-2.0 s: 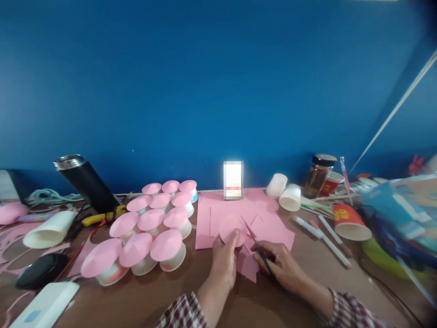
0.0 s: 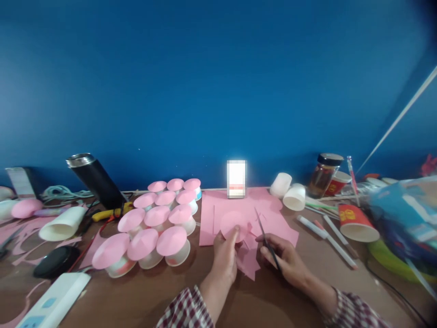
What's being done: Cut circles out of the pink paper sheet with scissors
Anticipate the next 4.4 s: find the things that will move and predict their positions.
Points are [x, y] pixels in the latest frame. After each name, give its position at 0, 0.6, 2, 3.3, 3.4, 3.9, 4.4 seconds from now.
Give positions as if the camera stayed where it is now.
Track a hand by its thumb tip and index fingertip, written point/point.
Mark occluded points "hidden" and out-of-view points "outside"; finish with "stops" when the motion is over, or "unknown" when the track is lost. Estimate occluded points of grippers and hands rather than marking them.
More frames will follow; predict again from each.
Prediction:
black-handled scissors: [266, 240] [270, 238] [252, 256] [250, 268] [250, 269] [243, 244] [270, 222]
pink paper circle: [235, 226] [236, 228] [253, 234] [270, 203] stops
left hand: [239, 225]/[236, 229] [240, 227]/[238, 228] [254, 236]/[259, 244] [241, 242]/[248, 258] [239, 245]/[247, 260] [229, 222]/[242, 218] [246, 227]/[245, 227]
right hand: [260, 248]/[255, 242] [261, 243]/[270, 237] [263, 248]/[267, 254] [268, 215]/[267, 219] [268, 213]/[266, 218] [256, 243]/[249, 245] [265, 230]/[262, 217]

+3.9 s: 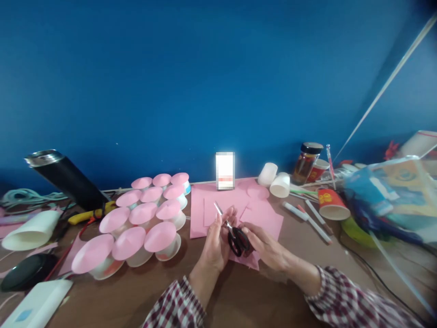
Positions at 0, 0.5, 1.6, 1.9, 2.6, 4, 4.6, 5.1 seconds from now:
black-handled scissors: [232, 232] [257, 209] [257, 208] [262, 208] [265, 212] [262, 214] [253, 219] [248, 248]
square pink paper piece: [246, 255] [246, 255] [234, 215] [230, 214] [241, 226] [230, 215] [220, 210] [223, 211]
left hand: [219, 213]/[231, 208] [235, 216]/[235, 217] [223, 210]/[222, 210] [218, 206]/[217, 208] [227, 215]/[230, 215] [232, 220]/[226, 225] [224, 214]/[219, 220] [225, 215]/[223, 220]
right hand: [245, 230]/[238, 233] [253, 218]/[251, 206] [251, 221]/[250, 207] [253, 217]/[254, 204] [252, 221]/[255, 211] [251, 222]/[253, 209] [248, 225]/[246, 209] [246, 257]/[239, 235]

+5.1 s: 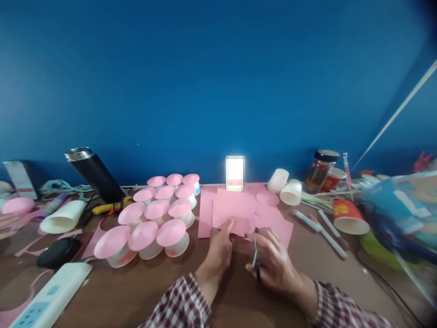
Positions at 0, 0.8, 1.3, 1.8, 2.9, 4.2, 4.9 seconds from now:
black-handled scissors: [256, 253] [253, 234] stops
right hand: [253, 262]/[247, 239] [249, 243]/[244, 240] [249, 242]/[250, 245] stops

